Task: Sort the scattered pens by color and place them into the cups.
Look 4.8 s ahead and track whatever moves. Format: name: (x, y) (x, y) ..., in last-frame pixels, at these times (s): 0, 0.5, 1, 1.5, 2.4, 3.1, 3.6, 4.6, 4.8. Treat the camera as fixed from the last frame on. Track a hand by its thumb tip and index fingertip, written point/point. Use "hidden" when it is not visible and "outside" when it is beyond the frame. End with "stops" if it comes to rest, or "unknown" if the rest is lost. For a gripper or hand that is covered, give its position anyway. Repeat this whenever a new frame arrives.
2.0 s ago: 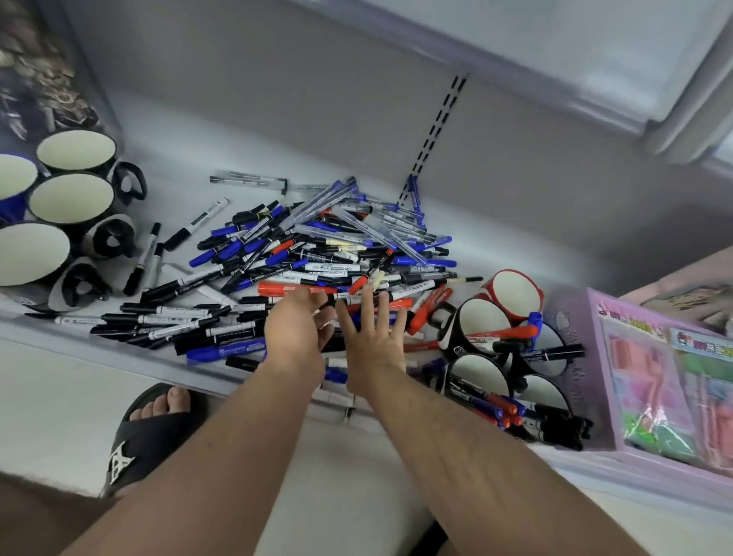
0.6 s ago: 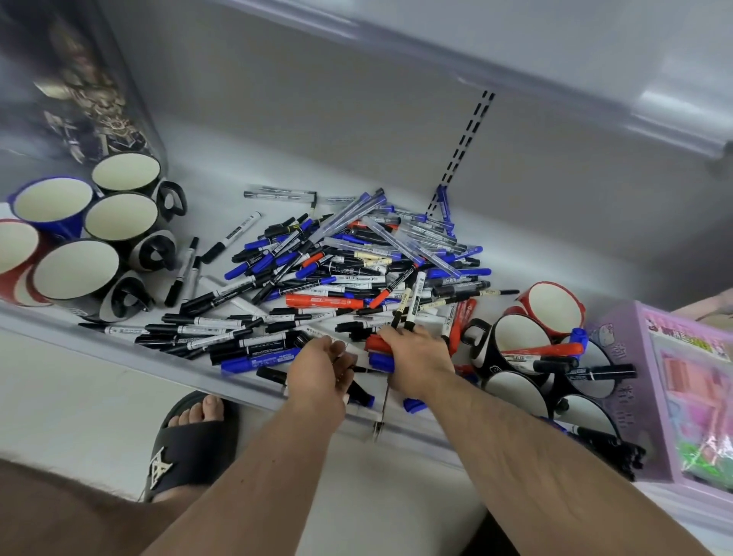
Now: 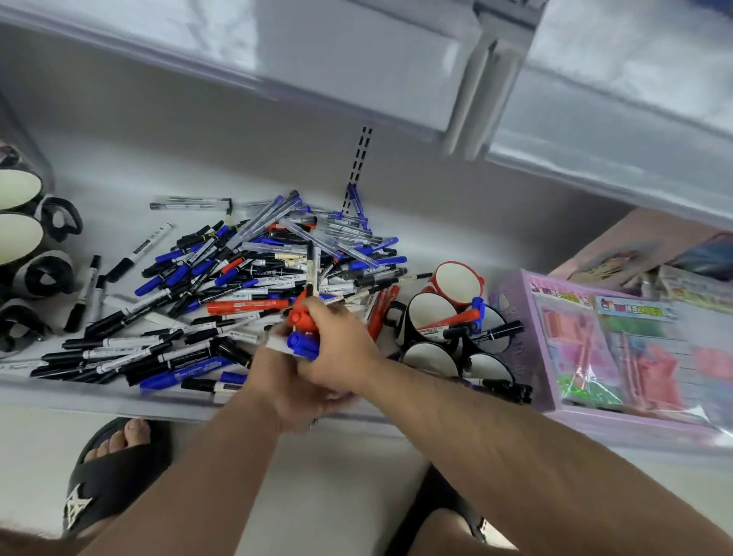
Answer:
thick blue marker: (305, 344) (354, 434) (451, 457) (440, 470) (409, 405) (398, 355) (504, 322) (495, 328) (487, 330)
thick red marker: (300, 318) (334, 404) (434, 418) (417, 455) (377, 370) (348, 326) (364, 345) (387, 344) (388, 348)
thick red marker: hidden hidden hidden hidden hidden (359, 372) (370, 381) (386, 383) (381, 380)
white marker with grey end: (278, 343) (314, 447) (404, 463) (392, 492) (387, 452) (391, 375) (400, 381) (412, 368) (407, 363)
white marker with black cap: (314, 273) (315, 302) (302, 292) hidden hidden hidden hidden hidden hidden
left hand: (302, 325)/(338, 332) (319, 287)/(351, 302) (300, 265)/(322, 273) (430, 308)/(470, 365) (388, 319)/(438, 338) (381, 322)/(396, 309) (391, 342)/(392, 328) (422, 370)/(419, 333) (415, 362)/(408, 323)
right hand: (301, 362)/(295, 307) (340, 442)/(321, 383) (410, 446)/(406, 382) (386, 426)/(386, 411) (415, 435)/(344, 364) (443, 408)/(425, 350) (538, 332)/(512, 347) (506, 305)/(512, 321) (493, 323)/(490, 329)

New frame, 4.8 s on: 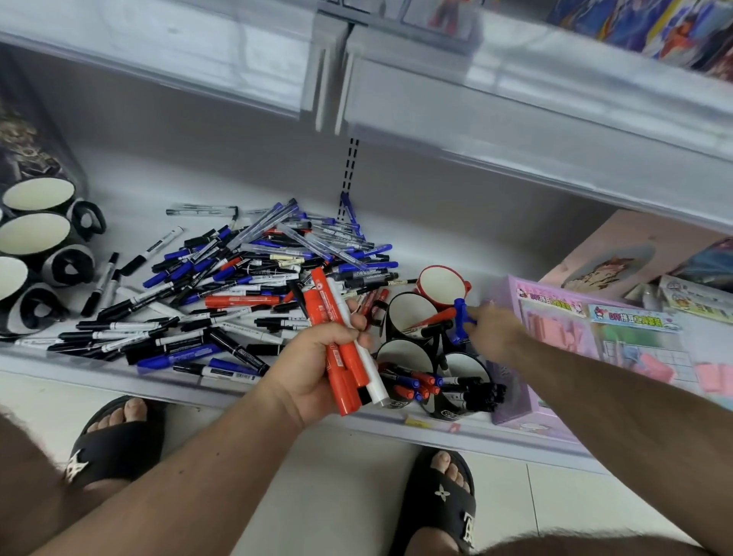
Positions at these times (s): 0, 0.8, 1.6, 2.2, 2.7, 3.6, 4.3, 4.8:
thick red marker: (340, 327) (342, 326) (349, 303) (392, 270) (421, 327) hidden (412, 331) (412, 331)
thick red marker: (332, 355) (340, 352) (354, 334) (350, 329) (347, 338) (373, 305) (501, 317) (472, 339)
white marker with grey end: (357, 342) (363, 342) (378, 327) (360, 314) (365, 323) (378, 340) (384, 338) (372, 333)
white marker with black cap: hidden hidden hidden hidden hidden hidden (362, 336) (352, 323)
thin cream and black pen: hidden hidden hidden (302, 283) (305, 283) (337, 313) (340, 321) (329, 314)
left hand: (363, 340)/(363, 306) (367, 332)/(367, 304) (369, 298)/(372, 283) (361, 289)/(374, 294) (373, 311)/(369, 286) (359, 286)/(387, 300) (383, 322)/(388, 295) (376, 318)/(382, 291)
right hand: (470, 322)/(469, 329) (408, 334)/(403, 344) (389, 336)/(391, 349) (431, 312)/(430, 311) (443, 334)/(428, 329) (391, 336)/(390, 344) (535, 312)/(530, 311) (481, 336)/(466, 323)

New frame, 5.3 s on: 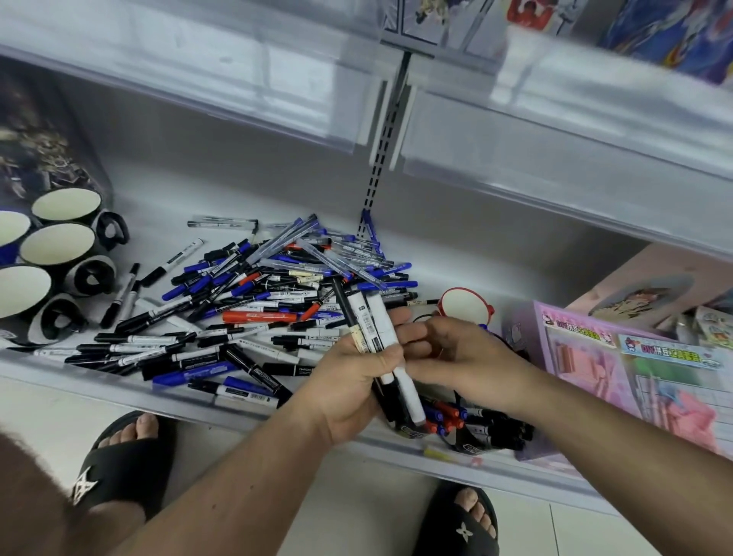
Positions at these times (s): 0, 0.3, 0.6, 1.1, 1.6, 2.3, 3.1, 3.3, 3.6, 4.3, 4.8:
white marker with grey end: (396, 359) (389, 334) (476, 280) (472, 312) (482, 320) stops
white marker with black cap: (371, 342) (368, 332) (365, 334) (360, 339) (375, 346) (456, 342) hidden hidden hidden hidden hidden
thin cream and black pen: (359, 338) (352, 330) (341, 321) (328, 331) (343, 343) (357, 371) (380, 341) (359, 315) (265, 267) (23, 282) (29, 293)
left hand: (406, 354)/(415, 319) (395, 328)/(406, 299) (373, 308)/(390, 296) (364, 304)/(377, 294) (371, 321)/(398, 312) (367, 341)/(382, 359) (378, 358)/(398, 344) (347, 340)/(356, 315) (186, 276)/(195, 269) outside outside
right hand: (399, 369)/(398, 350) (408, 389)/(398, 360) (501, 269)/(499, 271) (486, 318)/(484, 314) (401, 363)/(405, 388) (463, 331)/(461, 332) (377, 306)/(390, 287) (363, 272)/(368, 294) (285, 266)/(278, 264) (126, 280)/(133, 294) (179, 311)/(173, 318)

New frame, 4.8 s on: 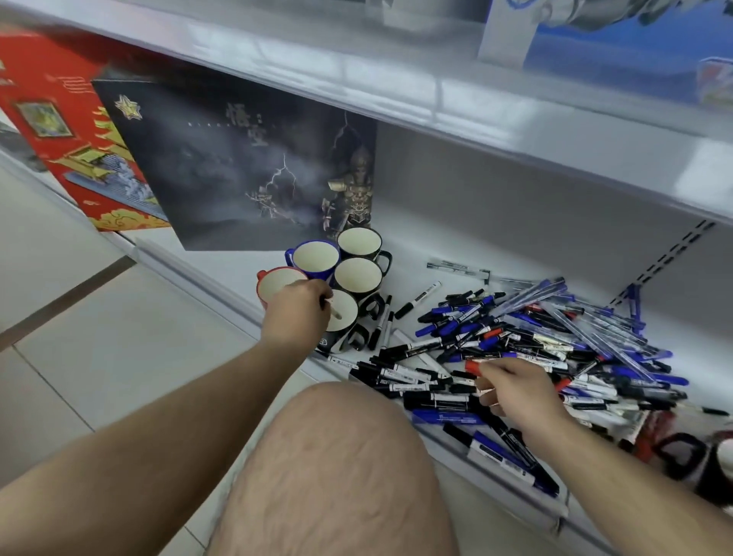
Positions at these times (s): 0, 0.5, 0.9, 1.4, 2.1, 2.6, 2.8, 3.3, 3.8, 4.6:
thin cream and black pen: (333, 310) hidden hidden hidden hidden (346, 298) stops
pair of white markers: hidden hidden hidden hidden (501, 398) (505, 399) (505, 402) (569, 368) (678, 535) outside
white marker with black cap: hidden hidden hidden hidden hidden hidden hidden (576, 322) (710, 357) outside
thick blue marker: (500, 452) (500, 452) (500, 452) (500, 452) (500, 452) (504, 431) (507, 440) (593, 378) outside outside
thick black marker: hidden (491, 418) (491, 418) (491, 418) (493, 418) (500, 416) (502, 420) (601, 363) outside outside
thick blue marker: (447, 416) (447, 416) (447, 416) (447, 416) (447, 416) (444, 400) (450, 412) (457, 398) stops
left hand: (318, 299)/(327, 292) (369, 315)/(369, 279) (467, 343)/(484, 329) (491, 378)/(505, 366) (485, 394)/(495, 381) (483, 396)/(491, 385) (481, 397)/(491, 387) (502, 373)/(495, 347) outside outside
right hand: (482, 366)/(475, 371) (527, 395)/(520, 400) (500, 445)/(512, 408) (494, 463)/(508, 395) (512, 478)/(498, 396) (533, 440)/(521, 415) (533, 440)/(521, 426) (559, 392)/(575, 381) (690, 460)/(665, 446) outside

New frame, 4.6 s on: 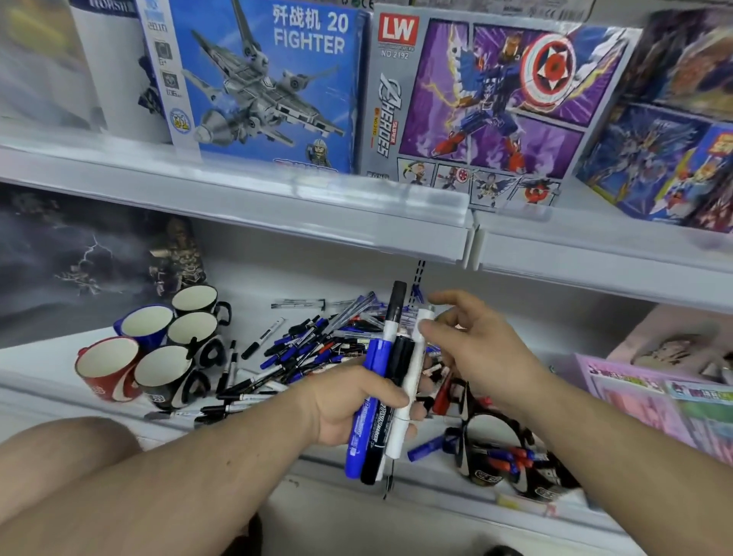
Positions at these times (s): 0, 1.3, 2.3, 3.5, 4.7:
pair of white markers: (409, 384) (443, 384) (538, 347) hidden hidden
white marker with black cap: (391, 327) (418, 320) (445, 343) (429, 347) (507, 370)
thick blue marker: (366, 407) (379, 385) (422, 405) (403, 408) (402, 404)
thick black marker: (387, 410) (401, 387) (442, 391) (422, 404) (421, 396)
left hand: (403, 408)/(430, 390) (409, 403)/(427, 386) (456, 383)/(460, 379) (438, 389)/(446, 384) (438, 380)/(442, 376)
right hand: (415, 322)/(419, 303) (429, 356)/(418, 322) (575, 329)/(570, 332) (442, 352)/(448, 335) (526, 355)/(524, 346)

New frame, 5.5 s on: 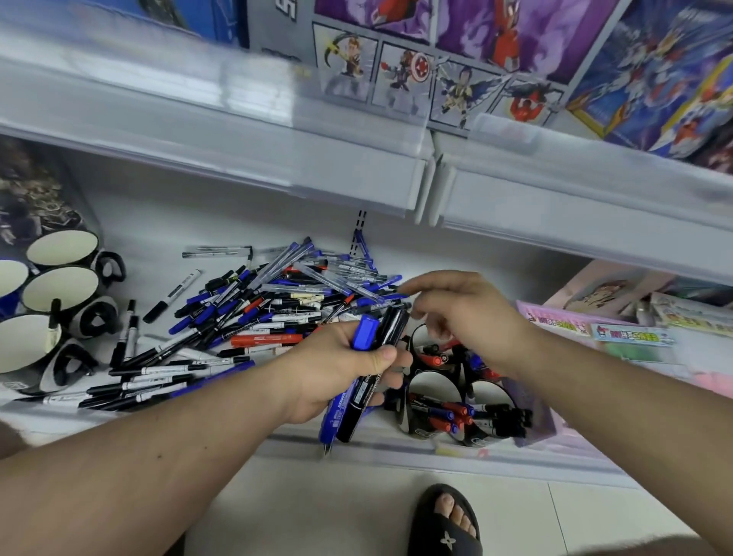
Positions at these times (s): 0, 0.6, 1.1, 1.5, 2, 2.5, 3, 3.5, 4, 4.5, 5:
thick blue marker: (349, 378) (349, 408) (370, 420) (376, 426) (553, 341) (494, 345) (478, 338) stops
thick black marker: (371, 374) (385, 398) (382, 433) (384, 456) (545, 355) (498, 357) hidden hidden hidden hidden hidden
left hand: (391, 353)/(400, 345) (402, 373)/(425, 365) (429, 410)/(435, 398) (450, 424)/(450, 416) (450, 380)/(420, 333) (439, 375)/(419, 336) (418, 376)/(402, 337) (373, 354)/(359, 316) (329, 351)/(322, 316) (310, 355)/(304, 326) (309, 347)/(304, 323)
right hand: (412, 302)/(396, 293) (423, 341)/(406, 319) (419, 358)/(389, 328) (399, 363)/(384, 346) (591, 330)/(580, 323) (513, 335)/(503, 320) (473, 342)/(496, 320) (363, 347)/(370, 347) (355, 392)/(349, 338) (346, 378)/(333, 333) (332, 378)/(327, 352)

